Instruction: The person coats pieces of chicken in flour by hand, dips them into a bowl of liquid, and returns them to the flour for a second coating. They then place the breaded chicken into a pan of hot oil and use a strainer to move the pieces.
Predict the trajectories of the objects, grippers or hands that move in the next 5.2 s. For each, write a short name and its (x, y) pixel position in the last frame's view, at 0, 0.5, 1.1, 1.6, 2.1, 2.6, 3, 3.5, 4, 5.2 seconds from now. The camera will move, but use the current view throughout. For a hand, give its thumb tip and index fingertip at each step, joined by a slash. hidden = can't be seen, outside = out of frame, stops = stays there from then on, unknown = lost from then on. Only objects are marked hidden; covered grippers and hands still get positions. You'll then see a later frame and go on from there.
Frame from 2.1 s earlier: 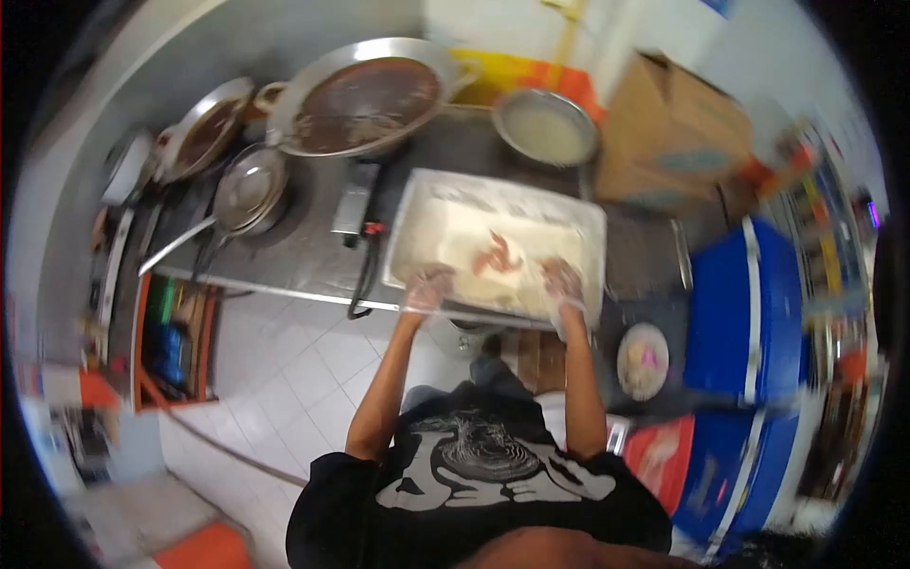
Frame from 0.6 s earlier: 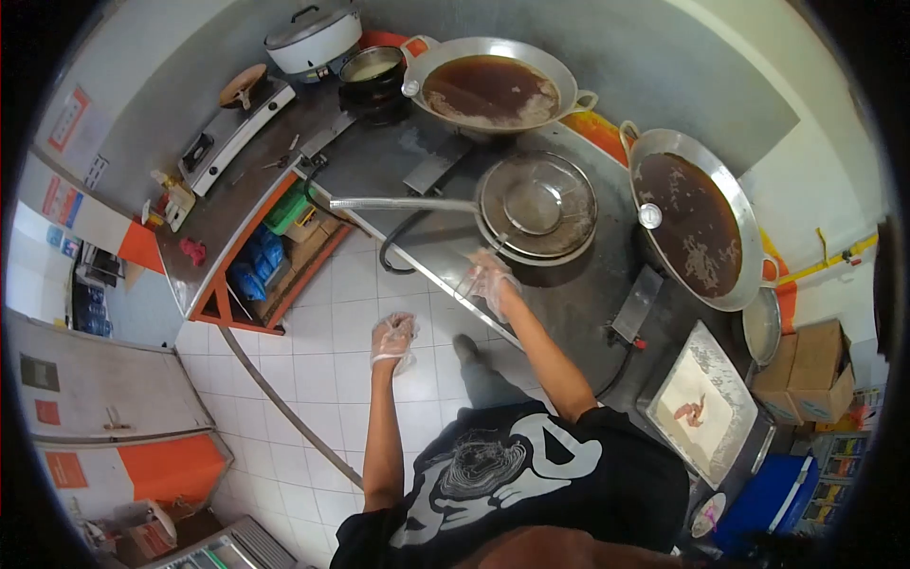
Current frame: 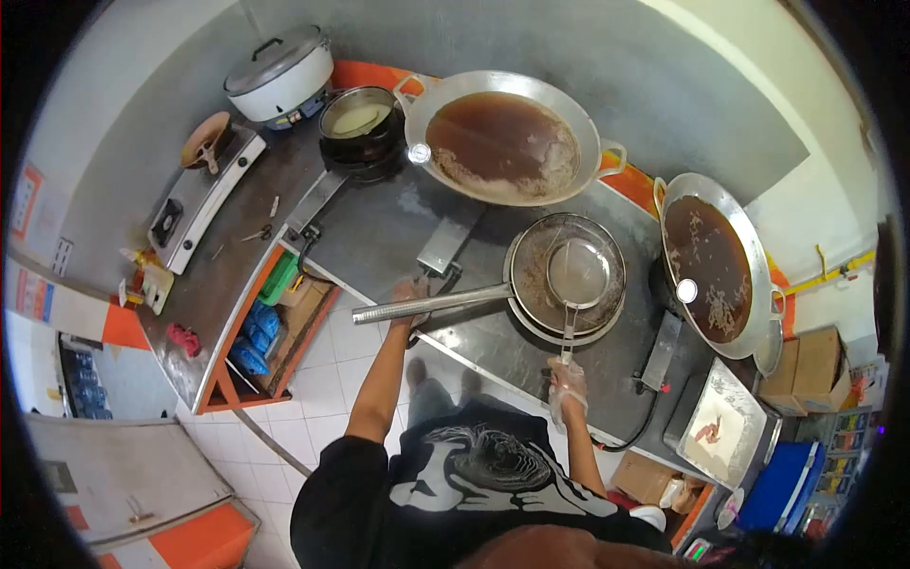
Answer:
small round metal mesh skimmer: (580, 270) (594, 249) (595, 254) (583, 142) (539, 110) (557, 120) (481, 123) (428, 100) (569, 158) (585, 270)
left hand: (426, 279)/(422, 282) (430, 270)/(425, 274) (438, 282)/(433, 292) (434, 282)/(428, 284) (436, 270)/(437, 277) (415, 275)/(424, 284) (399, 299)/(401, 295) (409, 284)/(415, 280) (408, 291)/(413, 285) (440, 285)/(433, 284)
right hand: (554, 362)/(556, 372) (549, 349)/(551, 357) (540, 351)/(544, 362) (572, 264)/(572, 277) (566, 201)/(576, 217) (584, 177)/(588, 178) (496, 177)/(501, 179) (459, 159)/(466, 167) (582, 291)/(601, 285) (607, 378)/(612, 380)

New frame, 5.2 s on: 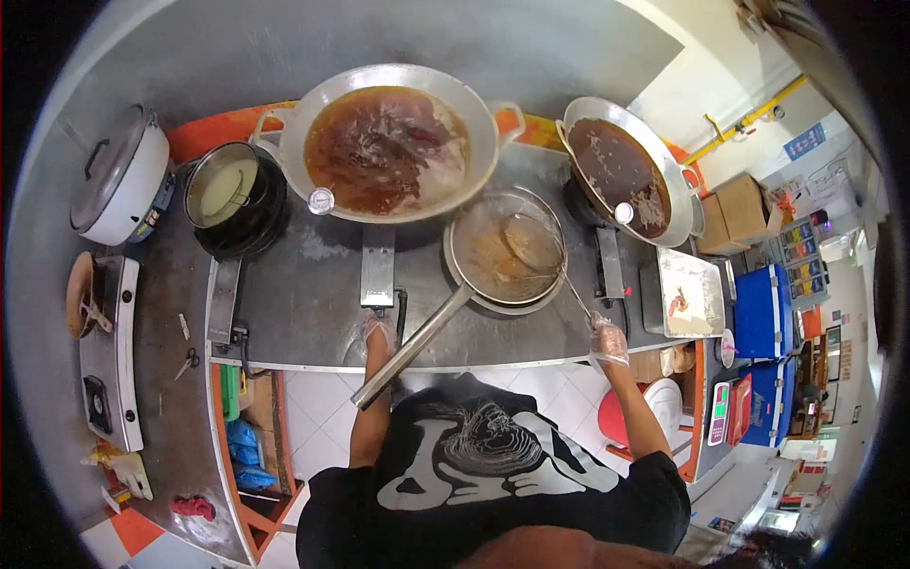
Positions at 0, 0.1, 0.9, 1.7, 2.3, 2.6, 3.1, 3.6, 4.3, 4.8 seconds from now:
small round metal mesh skimmer: (532, 243) (531, 251) (436, 98) (371, 181) (532, 197) (528, 251) (549, 176) (445, 89) (361, 174) (425, 167)
left hand: (386, 319)/(377, 320) (387, 312)/(376, 313) (359, 311)/(373, 306) (376, 318)/(386, 319) (373, 334)/(378, 334) (369, 329)/(379, 332) (350, 338)/(360, 339) (327, 402)/(325, 397) (367, 446)/(367, 451) (361, 448)/(354, 449)
right hand: (593, 324)/(595, 321) (595, 322)/(597, 320) (501, 126)/(497, 125) (485, 219)/(477, 206) (582, 307)/(583, 290) (588, 334)/(582, 314) (578, 292)/(586, 272) (509, 127)/(508, 125) (461, 204)/(454, 192) (530, 252)/(532, 232)

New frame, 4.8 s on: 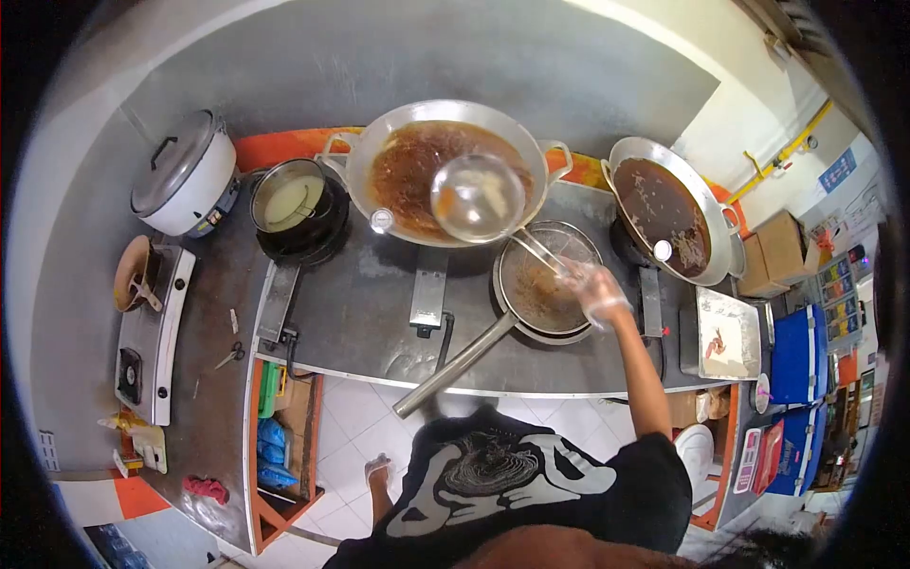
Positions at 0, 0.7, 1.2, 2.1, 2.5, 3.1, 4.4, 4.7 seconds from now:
small round metal mesh skimmer: (478, 198) (568, 271) (562, 149) (393, 161) (479, 176) (582, 308) (639, 285) (639, 285)
smaller raw chicken piece: hidden hidden hidden hidden hidden (750, 370) (741, 336) hidden
left hand: (389, 460)/(382, 460) (365, 414)/(366, 417) (368, 436)/(366, 440) (361, 440)/(358, 440) (372, 447)/(376, 444) (517, 422)/(513, 413) (716, 335)/(710, 334) (717, 352)/(711, 340)
right hand: (569, 281)/(572, 263) (624, 371)/(619, 340) (593, 248)/(598, 235) (413, 222)/(418, 221) (520, 276)/(523, 268) (615, 380)/(606, 378) (728, 343)/(725, 338) (708, 349)/(707, 339)

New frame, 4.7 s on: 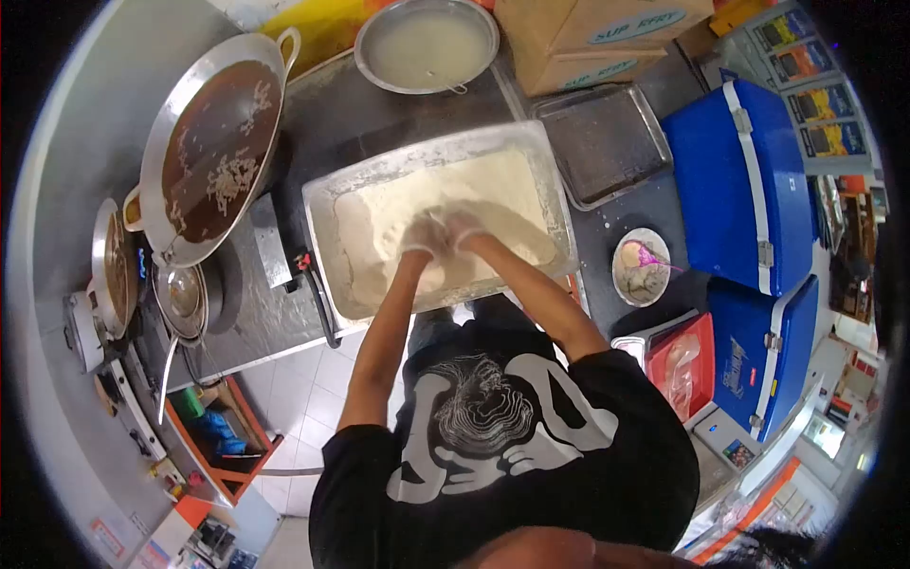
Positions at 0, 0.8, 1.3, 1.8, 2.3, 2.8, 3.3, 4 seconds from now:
left hand: (446, 240)/(433, 221) (450, 233)/(435, 226) (430, 231)/(428, 212) (446, 239)/(448, 229) (445, 243)/(435, 212) (449, 252)/(446, 238) (442, 258)/(442, 234) (435, 222)/(429, 209)
right hand: (444, 231)/(440, 214) (438, 232)/(433, 216) (445, 235)/(432, 213) (448, 227)/(450, 214) (446, 219)/(444, 200) (461, 243)/(467, 238) (464, 231)/(464, 216) (445, 214)/(442, 202)

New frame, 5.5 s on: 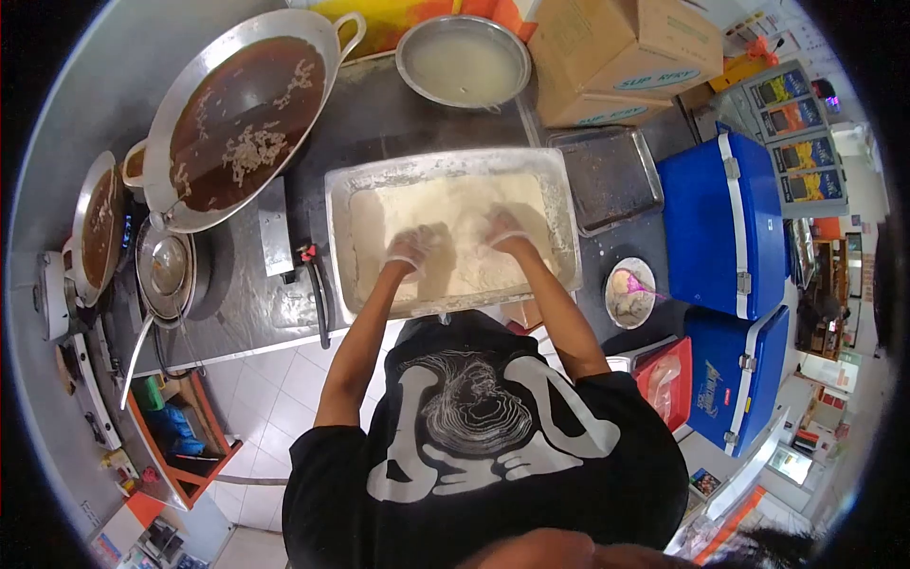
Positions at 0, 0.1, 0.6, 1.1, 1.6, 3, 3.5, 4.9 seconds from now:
larger raw chicken piece: (422, 239) (422, 230) (437, 222) (451, 224) (469, 230) (438, 80) (454, 43) (455, 59)
smaller raw chicken piece: (492, 220) (502, 220) (495, 225) (496, 218) (530, 239) (482, 66) hidden (468, 56)
left hand: (432, 248)/(431, 233) (429, 237)/(422, 230) (450, 232)/(441, 223) (456, 226)/(454, 214) (478, 242)/(478, 236) (449, 78)/(440, 83) (467, 40)/(454, 39) (377, 263)/(376, 258)
right hand: (477, 236)/(480, 211) (477, 237)/(484, 212) (480, 231)/(488, 223) (476, 225)/(492, 208) (514, 254)/(516, 234) (478, 64)/(473, 58) (483, 80)/(485, 81) (479, 89)/(485, 84)

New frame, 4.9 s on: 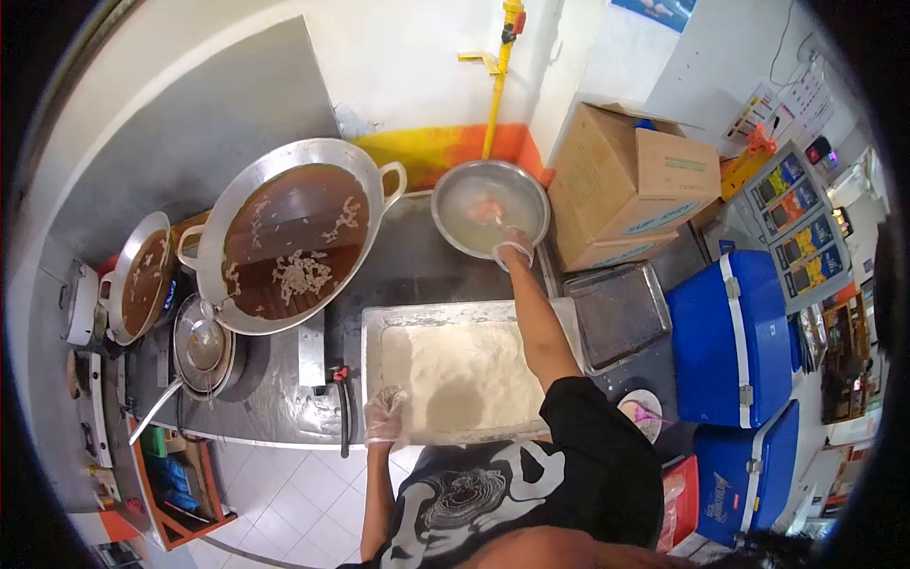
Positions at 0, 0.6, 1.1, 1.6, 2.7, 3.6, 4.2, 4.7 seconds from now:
wire dipping strainer with loop handle: (485, 208) (487, 187) (493, 195) (505, 239) (492, 220) stops
larger raw chicken piece: (482, 211) (483, 192) (488, 199) (502, 246) (476, 393) hidden hidden hidden
smaller raw chicken piece: (493, 206) (495, 186) (502, 191) (512, 219) (506, 366) hidden hidden hidden
left hand: (402, 396)/(401, 391) (399, 408)/(398, 403) (420, 396)/(419, 390) (419, 391)/(419, 385) (442, 356)/(440, 351) (481, 389)/(475, 377) (470, 362)/(463, 352) (476, 391)/(479, 374)
right hand: (502, 240)/(508, 235) (517, 233)/(518, 230) (524, 246)/(525, 239) (551, 314)/(553, 303) (519, 267)/(520, 264) (478, 392)/(478, 384) (484, 361)/(488, 356) (467, 375)/(470, 374)

